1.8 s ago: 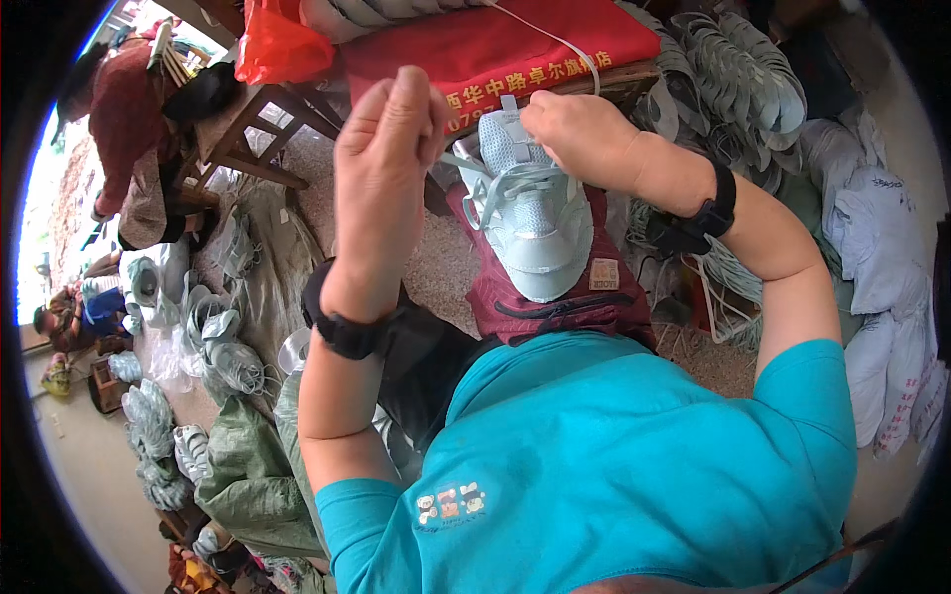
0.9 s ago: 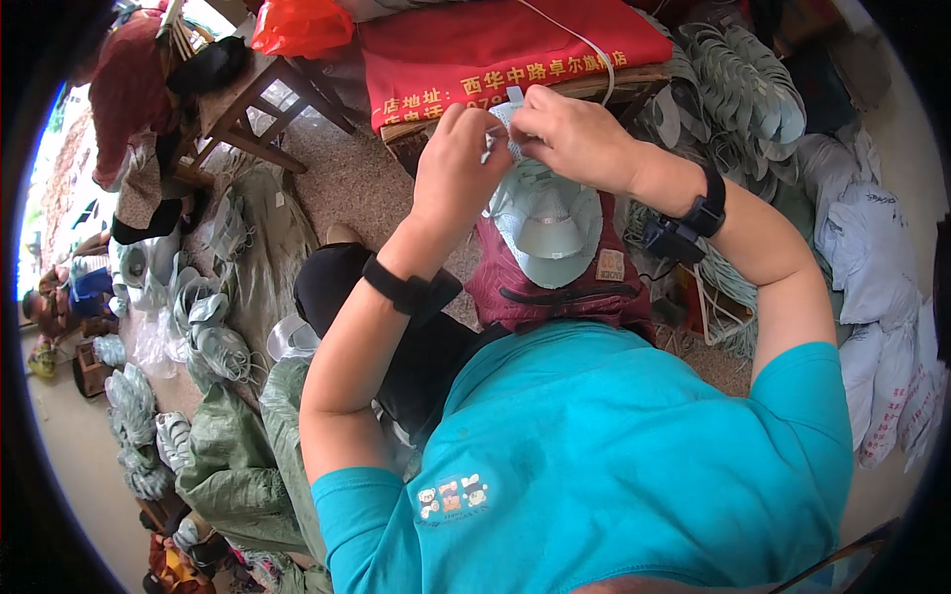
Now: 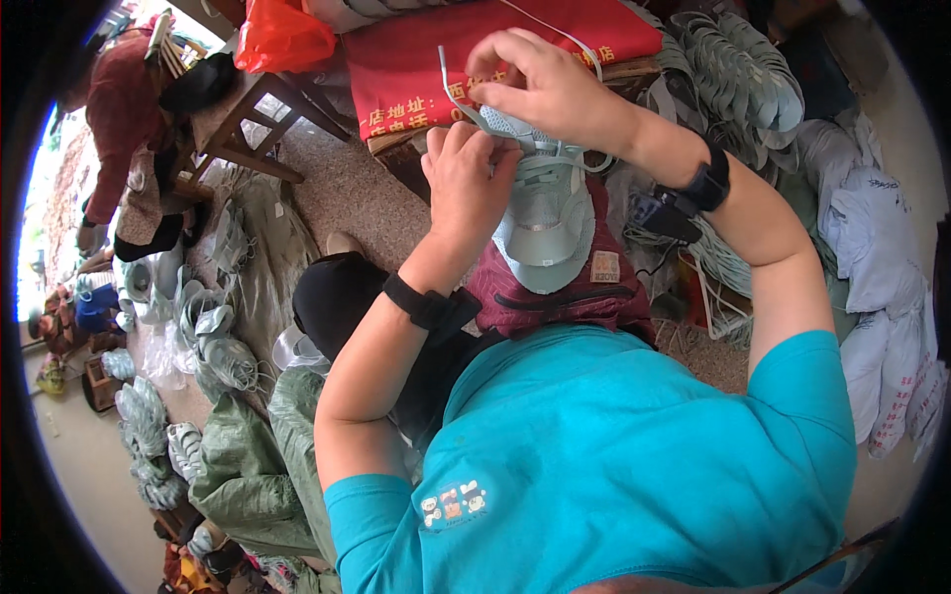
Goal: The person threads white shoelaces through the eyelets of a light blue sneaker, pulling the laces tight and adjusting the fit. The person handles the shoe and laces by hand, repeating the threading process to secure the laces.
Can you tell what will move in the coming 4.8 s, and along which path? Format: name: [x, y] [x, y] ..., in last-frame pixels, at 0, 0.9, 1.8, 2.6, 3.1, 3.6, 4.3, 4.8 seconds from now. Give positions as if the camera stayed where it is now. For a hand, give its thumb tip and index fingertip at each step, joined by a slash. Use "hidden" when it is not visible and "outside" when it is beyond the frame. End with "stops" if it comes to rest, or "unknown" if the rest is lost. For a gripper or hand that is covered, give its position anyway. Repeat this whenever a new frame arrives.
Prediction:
pale shoelace: [538, 160] [543, 150] [523, 168] [510, 160] [514, 160] [517, 161] stops
left hand: [509, 158]/[505, 149] [509, 176]/[496, 167] [482, 139]/[475, 128] [299, 181]/[302, 165] [286, 205]/[286, 197] [301, 186]/[313, 181] [362, 178]/[361, 166] [469, 169]/[467, 177]
right hand: [480, 91]/[481, 82] [615, 65]/[609, 46] [550, 163]/[554, 144] [543, 137]/[544, 127] [566, 138]/[566, 143] [638, 102]/[625, 102] [604, 135]/[595, 130] [574, 137]/[577, 135]

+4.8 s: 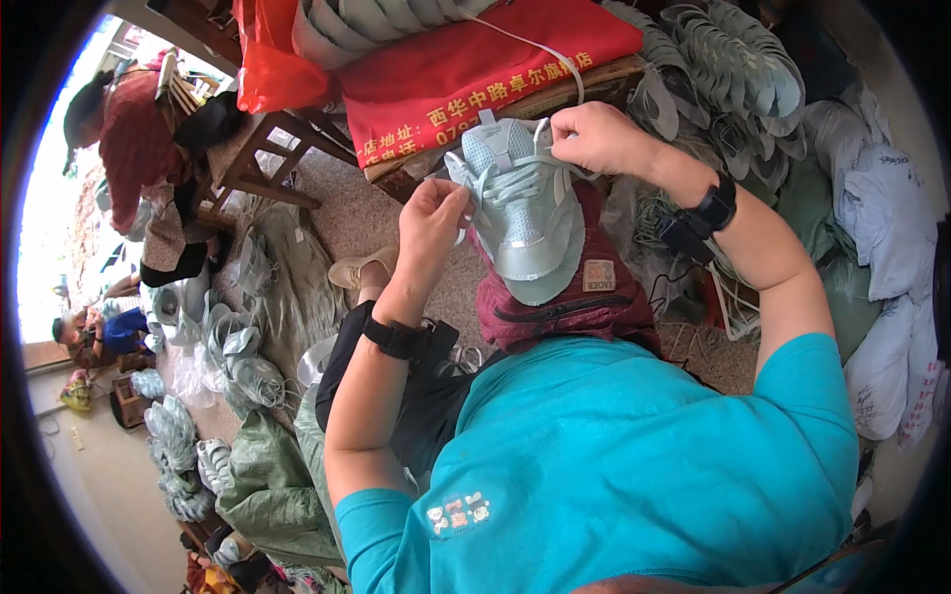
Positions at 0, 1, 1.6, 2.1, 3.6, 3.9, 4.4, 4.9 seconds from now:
light blue sneaker upper: [528, 215] [525, 213] [526, 212] [494, 217] [525, 215] stops
pale shoelace: [514, 178] [519, 181] [518, 183] [486, 183] [510, 177] stops
left hand: [463, 188]/[463, 196] [471, 179]/[468, 166] [485, 172]/[477, 173] [439, 79]/[448, 92] [416, 163]/[433, 167] [436, 176]/[446, 180] [455, 178]/[450, 174] [450, 171]/[447, 165]
right hand: [563, 147]/[567, 145] [572, 154]/[555, 138] [540, 139]/[556, 149] [463, 106]/[464, 118] [568, 136]/[568, 127] [558, 135]/[556, 122] [550, 141]/[539, 133] [551, 140]/[559, 140]

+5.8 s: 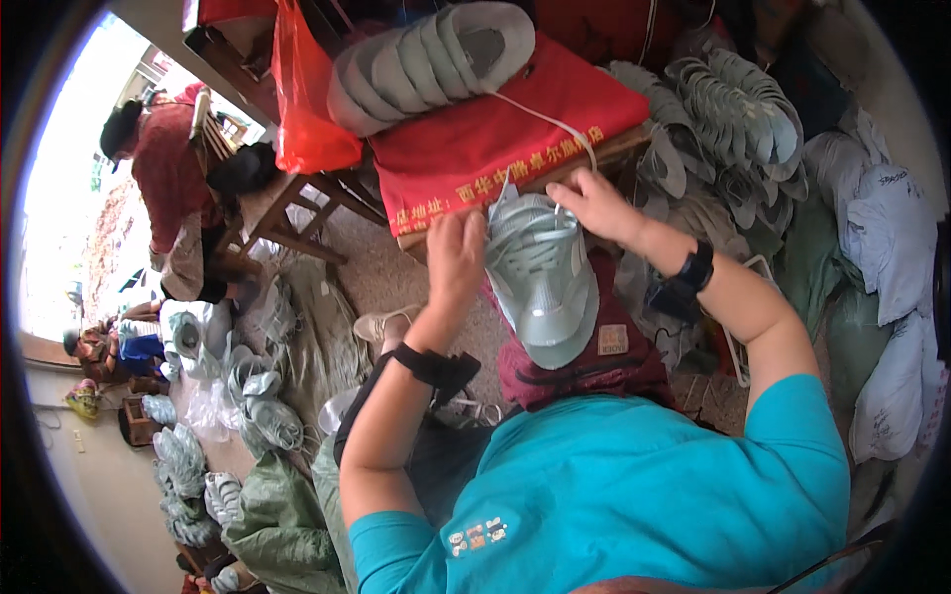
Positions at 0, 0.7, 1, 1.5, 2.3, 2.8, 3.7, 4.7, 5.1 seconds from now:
light blue sneaker upper: [539, 278] [595, 179] [644, 52] [581, 99] [593, 100] [547, 67] [505, 39] [516, 38] [516, 38]
pale shoelace: [530, 244] [523, 205] hidden hidden hidden hidden hidden hidden hidden
white cord: [559, 125] [559, 125] [559, 125] [559, 125] [595, 59] outside [569, 100] [567, 122] [567, 122]
left hand: [479, 217]/[476, 214] [461, 182]/[464, 153] [461, 110]/[476, 117] [489, 87]/[512, 96] [546, 93]/[535, 87] [507, 69]/[490, 69] [299, 303]/[304, 293] [379, 436]/[376, 436] [381, 430]/[376, 419]
right hand: [551, 186]/[557, 194] [673, 125]/[590, 123] [656, 20]/[604, 12] [543, 52]/[526, 81] [563, 95]/[547, 103] outside [486, 72]/[486, 68] [652, 66]/[644, 63] [650, 75]/[642, 68]

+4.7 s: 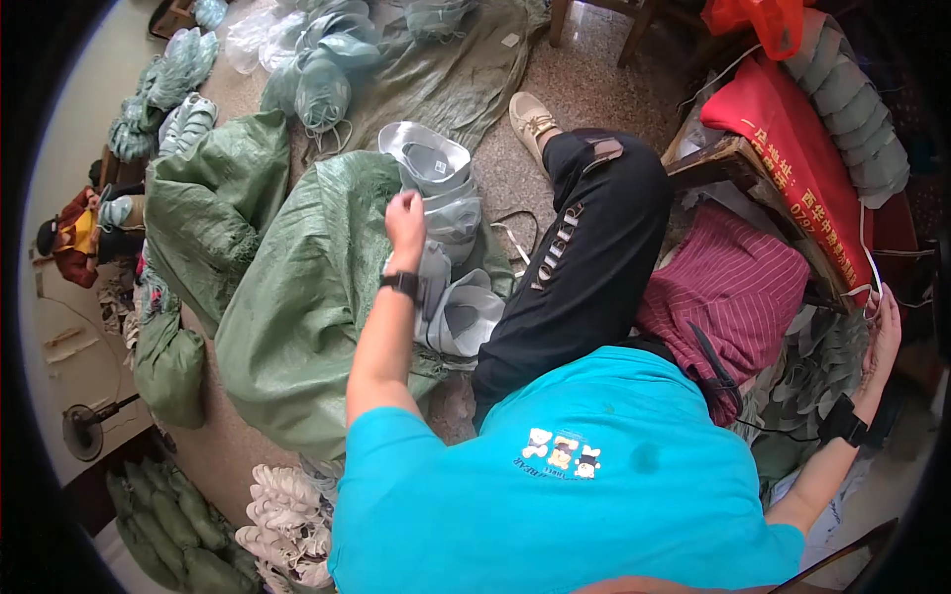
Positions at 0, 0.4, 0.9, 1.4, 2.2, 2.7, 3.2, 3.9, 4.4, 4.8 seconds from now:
light blue sneaker upper: hidden hidden [421, 270] [411, 270] [766, 210] [788, 269] [791, 296] [776, 369] [814, 321] [790, 282]
light blue sneaker upper: hidden hidden hidden hidden [682, 226] [634, 140] [706, 102] [860, 164] [830, 190] [830, 190]
left hand: [418, 198]/[414, 195] [424, 195]/[430, 181] [467, 296]/[461, 287] [457, 298]/[450, 297] [707, 206]/[714, 179] [642, 112]/[631, 108] [732, 53]/[711, 45] [861, 153]/[886, 155] [775, 175]/[766, 176] [808, 243]/[800, 177]
right hand: [885, 298]/[882, 286] [886, 305]/[884, 292] [842, 261]/[837, 244] [771, 268]/[768, 255] [745, 260]/[750, 202] [826, 277]/[832, 253] [815, 310]/[844, 290] [775, 358]/[830, 324] [847, 336]/[862, 295] [789, 320]/[829, 302]

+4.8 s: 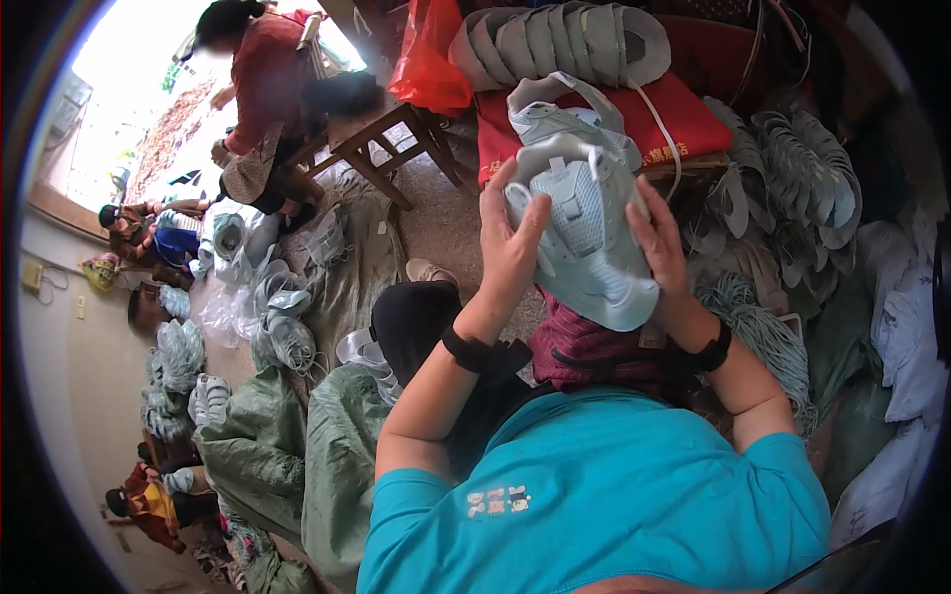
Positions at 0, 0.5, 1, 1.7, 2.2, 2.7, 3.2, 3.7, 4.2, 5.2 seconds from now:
light blue sneaker upper: [582, 230] [601, 258] [597, 258] stops
pale shoelace: hidden hidden hidden hidden hidden hidden [672, 287] [649, 276] [623, 304] [604, 263]
left hand: [543, 200]/[515, 166] [579, 231]/[561, 194] [600, 253]/[547, 197] [605, 270]/[539, 202] [594, 288]/[532, 208] [599, 291]/[530, 217] [626, 308]/[632, 243] [577, 316]/[580, 318] [617, 317]/[617, 321] [589, 287]/[593, 266]
right hand: [619, 250]/[625, 200] [617, 228]/[627, 191] [604, 240]/[625, 197] [824, 490]/[749, 517] [791, 255]/[752, 248] [732, 317]/[740, 326] [681, 291]/[680, 287] [717, 244]/[724, 235] [646, 264]/[629, 252] [620, 267]/[624, 261]

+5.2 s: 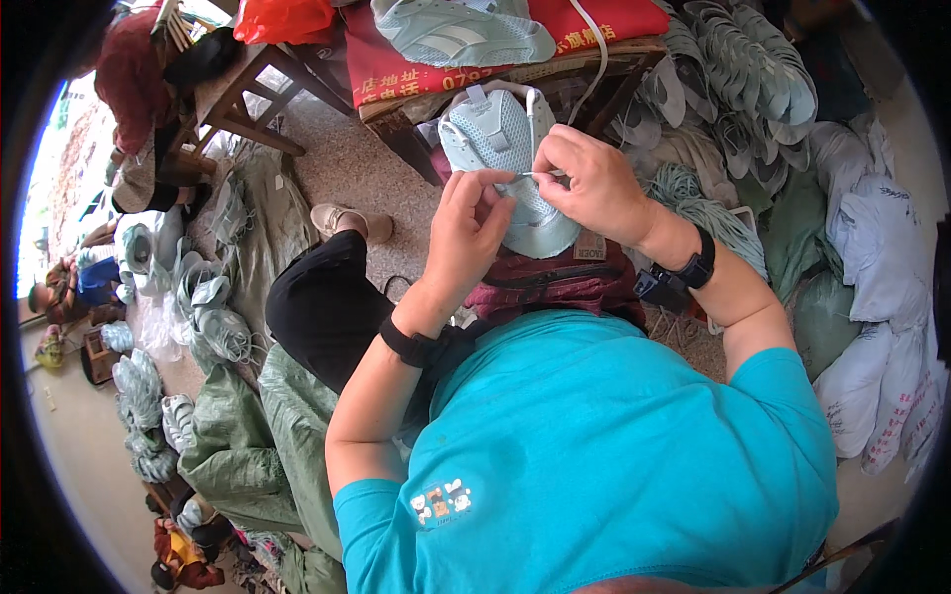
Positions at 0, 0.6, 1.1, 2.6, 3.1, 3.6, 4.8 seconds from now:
pale shoelace: [523, 175] [527, 180] [516, 187] [523, 169] [421, 215] [490, 189] [508, 175]
left hand: [509, 205]/[510, 180] [518, 200]/[506, 181] [509, 197]/[498, 183] [506, 189]/[502, 181] [199, 369]/[197, 375] [246, 334]/[245, 333] [483, 188]/[492, 205]
right hand: [545, 177]/[549, 170] [543, 178]/[546, 167] [531, 191]/[529, 175] [539, 178]/[531, 159] [584, 174]/[585, 171] [692, 145]/[680, 134] [548, 155]/[550, 144]

